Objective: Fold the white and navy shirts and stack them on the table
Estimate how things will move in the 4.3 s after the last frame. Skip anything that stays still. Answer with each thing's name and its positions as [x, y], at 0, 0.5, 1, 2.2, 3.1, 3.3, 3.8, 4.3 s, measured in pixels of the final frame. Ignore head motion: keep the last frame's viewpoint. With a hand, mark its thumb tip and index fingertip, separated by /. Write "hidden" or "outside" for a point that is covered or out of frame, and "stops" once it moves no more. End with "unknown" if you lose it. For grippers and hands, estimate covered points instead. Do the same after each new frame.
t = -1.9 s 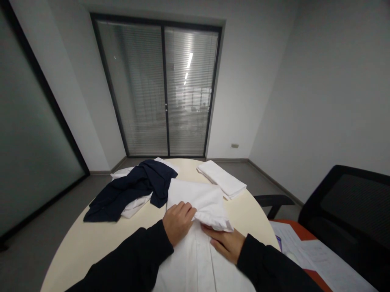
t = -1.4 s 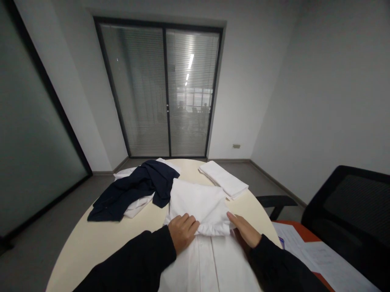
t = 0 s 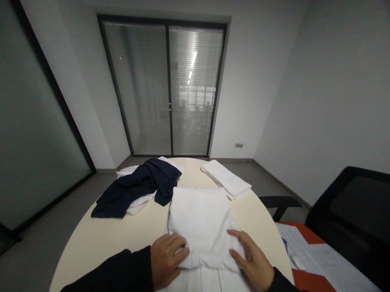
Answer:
white shirt: [201, 239] [199, 223] [200, 231] stops
left hand: [182, 263]/[187, 254] [185, 233]/[183, 226] [178, 263]/[177, 253] [182, 184]/[183, 188] [181, 196]/[180, 185] [180, 199]/[176, 184] [180, 214]/[169, 196] [164, 255]/[176, 218]
right hand: [233, 249]/[228, 232] [225, 225]/[222, 212] [234, 250]/[224, 222] [219, 188]/[220, 184] [218, 193]/[217, 185] [218, 194]/[217, 185] [216, 196]/[216, 188] [218, 197]/[216, 191]

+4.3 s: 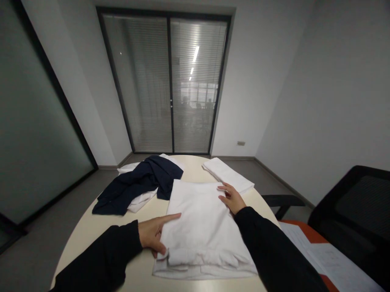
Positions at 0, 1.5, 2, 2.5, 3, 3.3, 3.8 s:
white shirt: [201, 227] [201, 226] [202, 228] [203, 227] [203, 226] [201, 216] [201, 216]
left hand: [165, 255]/[177, 216] [180, 269]/[182, 259] [190, 266]/[193, 260] [189, 290]/[205, 251] [175, 273]/[202, 243] [170, 250]/[194, 230] [173, 245]/[180, 241]
right hand: [220, 196]/[219, 189] [228, 271]/[213, 255] [217, 256]/[209, 214] [235, 247]/[235, 221] [249, 267]/[240, 259] [236, 263]/[223, 247] [233, 256]/[229, 253]

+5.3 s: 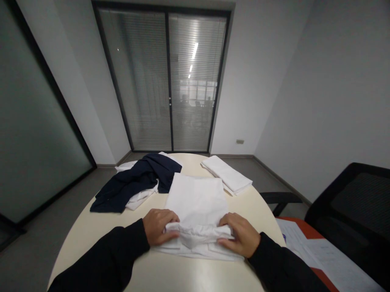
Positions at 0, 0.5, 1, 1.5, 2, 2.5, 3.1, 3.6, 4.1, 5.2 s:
white shirt: [198, 213] [198, 213] [197, 214] [196, 213] [196, 219] [194, 223] [195, 223] [194, 224] [195, 224] [199, 215]
left hand: [177, 232]/[174, 226] [173, 247]/[172, 239] [177, 254]/[169, 243] [178, 257]/[191, 227] [177, 264]/[193, 250] [189, 204]/[193, 192] [183, 197]/[181, 186] [177, 188]/[176, 180] [174, 193]/[167, 195] [178, 194]/[177, 186]
right hand: [220, 239]/[221, 230] [235, 249]/[227, 244] [237, 255]/[236, 250] [211, 257]/[204, 222] [199, 208]/[196, 188] [196, 206]/[194, 193] [201, 195]/[207, 185] [203, 195]/[208, 186] [216, 193]/[223, 194] unknown

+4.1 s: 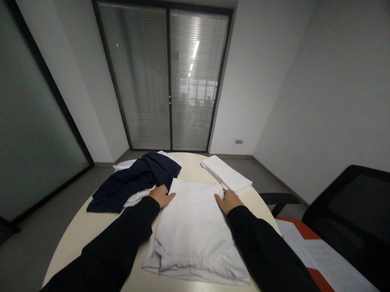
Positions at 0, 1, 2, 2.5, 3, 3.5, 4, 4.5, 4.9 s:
white shirt: [195, 225] [199, 217] [196, 209] [200, 217] [199, 215] [199, 213] [199, 213] [201, 212] [197, 212]
left hand: [174, 193]/[167, 195] [179, 195]/[177, 186] [176, 195]/[178, 188] [175, 197]/[179, 188] [176, 196]/[176, 190] [176, 197]/[176, 192] [172, 192]/[170, 192] [191, 223]/[198, 202] [191, 217]/[193, 198]

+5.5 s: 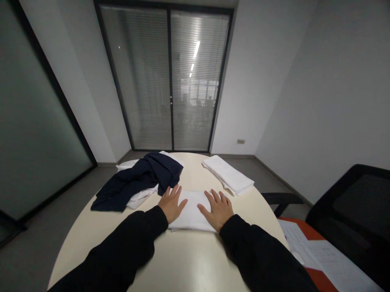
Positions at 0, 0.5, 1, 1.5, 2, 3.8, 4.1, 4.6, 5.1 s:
white shirt: [196, 211] [198, 211] [201, 211] [199, 204] [197, 200] [228, 165] [225, 163] [231, 165] [231, 165]
left hand: [186, 201]/[182, 188] [176, 195]/[168, 196] [177, 196]/[171, 198] [175, 190]/[174, 187] [173, 186]/[174, 180] [176, 195]/[178, 188] [175, 197]/[179, 191] [175, 196]/[179, 191] [168, 190]/[172, 189]
right hand: [200, 205]/[206, 192] [218, 197]/[224, 193] [220, 196]/[221, 197] [221, 196]/[218, 193] [219, 195]/[215, 191] [237, 171]/[253, 165] [230, 167]/[238, 159] [222, 180]/[223, 169] [207, 193]/[202, 188]

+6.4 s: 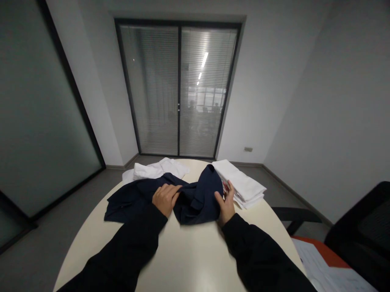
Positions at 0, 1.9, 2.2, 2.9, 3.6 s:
navy shirt: [174, 195] [202, 198] [203, 206] [200, 210] [204, 206]
left hand: [179, 192]/[182, 187] [164, 177]/[166, 174] [169, 177]/[168, 180] [173, 182]/[175, 171] [190, 202]/[179, 167]

